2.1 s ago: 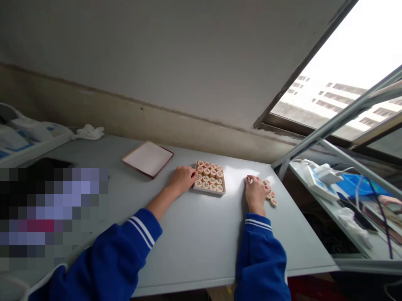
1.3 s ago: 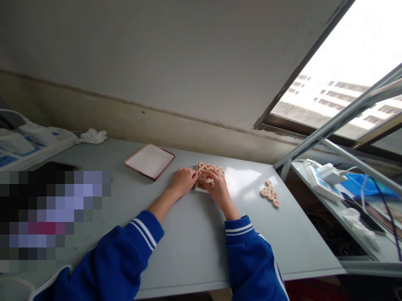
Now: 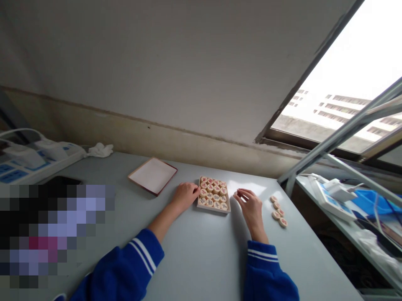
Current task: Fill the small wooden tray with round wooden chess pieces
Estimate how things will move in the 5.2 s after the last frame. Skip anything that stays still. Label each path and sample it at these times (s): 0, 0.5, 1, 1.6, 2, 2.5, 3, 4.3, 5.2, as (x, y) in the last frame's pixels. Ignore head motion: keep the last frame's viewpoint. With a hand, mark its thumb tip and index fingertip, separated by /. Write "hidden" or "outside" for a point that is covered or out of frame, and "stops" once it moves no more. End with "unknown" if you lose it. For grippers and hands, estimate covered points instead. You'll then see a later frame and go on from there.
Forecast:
round wooden chess piece: (236, 194) (212, 193) stops
round wooden chess piece: (272, 209) (272, 209) (272, 209) (255, 200) (224, 194) (218, 196) stops
round wooden chess piece: (273, 199) (273, 199) (273, 199) (273, 199) (273, 199) (273, 199) (273, 199) (227, 196) (225, 198)
round wooden chess piece: (276, 205) (276, 205) (276, 205) (276, 205) (276, 205) (276, 205) (276, 205) (276, 205) (257, 201)
right hand: (233, 193)/(233, 191) (211, 196)/(209, 191) (215, 193)/(212, 190) (255, 199)/(252, 197) (222, 197)/(222, 189) (220, 199)/(218, 191) (227, 196)/(225, 187) (226, 198)/(225, 195) (258, 205)/(254, 200)

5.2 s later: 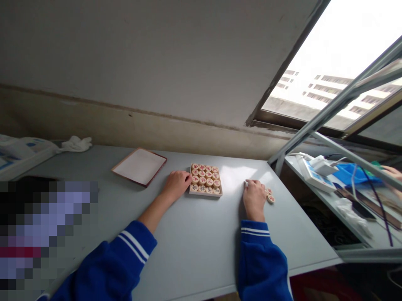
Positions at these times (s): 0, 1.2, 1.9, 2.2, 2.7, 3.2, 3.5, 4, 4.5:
round wooden chess piece: (247, 183) (194, 185) stops
round wooden chess piece: (265, 193) (265, 193) (265, 193) (250, 188) (227, 180) (211, 182) (211, 183) (208, 186) (206, 188)
right hand: (249, 186)/(246, 182) (197, 186)/(195, 182) (232, 179)/(230, 173) (254, 192)/(250, 188) (227, 180)/(225, 176) (211, 183)/(209, 179) (211, 184)/(208, 180) (208, 187)/(205, 181) (207, 190)/(204, 184)

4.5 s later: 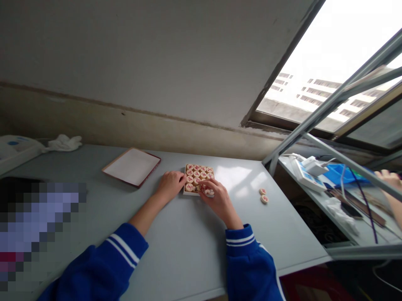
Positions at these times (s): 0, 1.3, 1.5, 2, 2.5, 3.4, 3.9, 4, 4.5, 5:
round wooden chess piece: (263, 191) (256, 188) (255, 188) (220, 179) (210, 185) (205, 189) stops
round wooden chess piece: (264, 199) hidden hidden hidden hidden hidden hidden hidden (222, 192) (219, 185)
right hand: (201, 191)/(198, 184) (254, 189)/(265, 184) (253, 189)/(255, 182) (222, 183)/(219, 178) (207, 188)/(208, 183) (207, 189)/(205, 188) (209, 187)/(206, 186) (218, 183)/(213, 182) (222, 185)/(225, 190) (219, 186)/(221, 185)

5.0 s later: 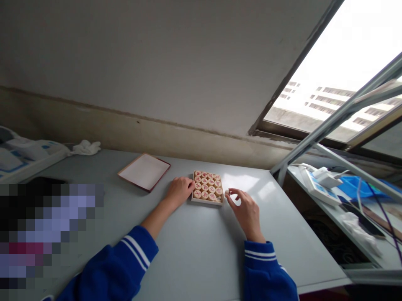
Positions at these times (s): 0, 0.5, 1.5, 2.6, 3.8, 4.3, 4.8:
cardboard chess box lid: (144, 172) (144, 172) (144, 172) (144, 172) (189, 160) (176, 179) (174, 179)
round wooden chess piece: (227, 193) (223, 197) stops
left hand: (194, 182)/(192, 190) (194, 182)/(192, 189) (194, 182)/(192, 190) (195, 181)/(192, 189) (182, 179)/(187, 168) (200, 189)/(196, 183) (193, 181)/(185, 188)
right hand: (227, 194)/(229, 193) (223, 200)/(220, 195) (221, 198)/(222, 197) (232, 195)/(231, 200) (232, 195)/(231, 200) (230, 192)/(228, 186) (232, 193)/(228, 189)

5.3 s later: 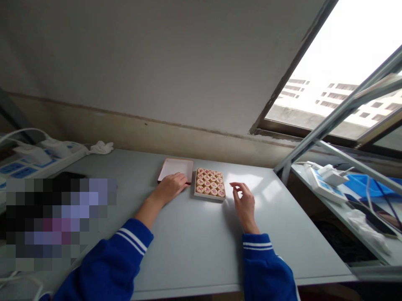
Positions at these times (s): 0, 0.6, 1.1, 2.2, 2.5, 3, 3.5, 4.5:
cardboard chess box lid: (175, 171) (207, 186) (214, 183) (211, 182) stops
left hand: (189, 184)/(185, 185) (192, 163)/(195, 170) (207, 184)/(200, 167) (205, 182)/(200, 167) stops
right hand: (235, 189)/(230, 186) (224, 187)/(220, 184) (231, 182)/(229, 183) (215, 197)/(220, 177) stops

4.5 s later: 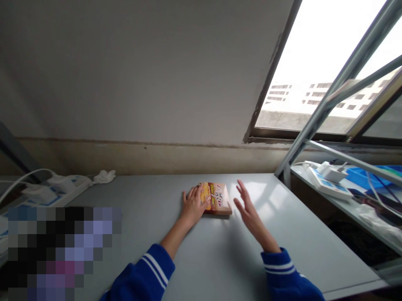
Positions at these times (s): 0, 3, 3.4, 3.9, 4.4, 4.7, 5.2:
left hand: (207, 198)/(203, 185) (205, 198)/(203, 187) (202, 196)/(198, 186) (201, 197)/(199, 188) (187, 187)/(188, 184) (188, 188)/(190, 184) (190, 191)/(191, 186)

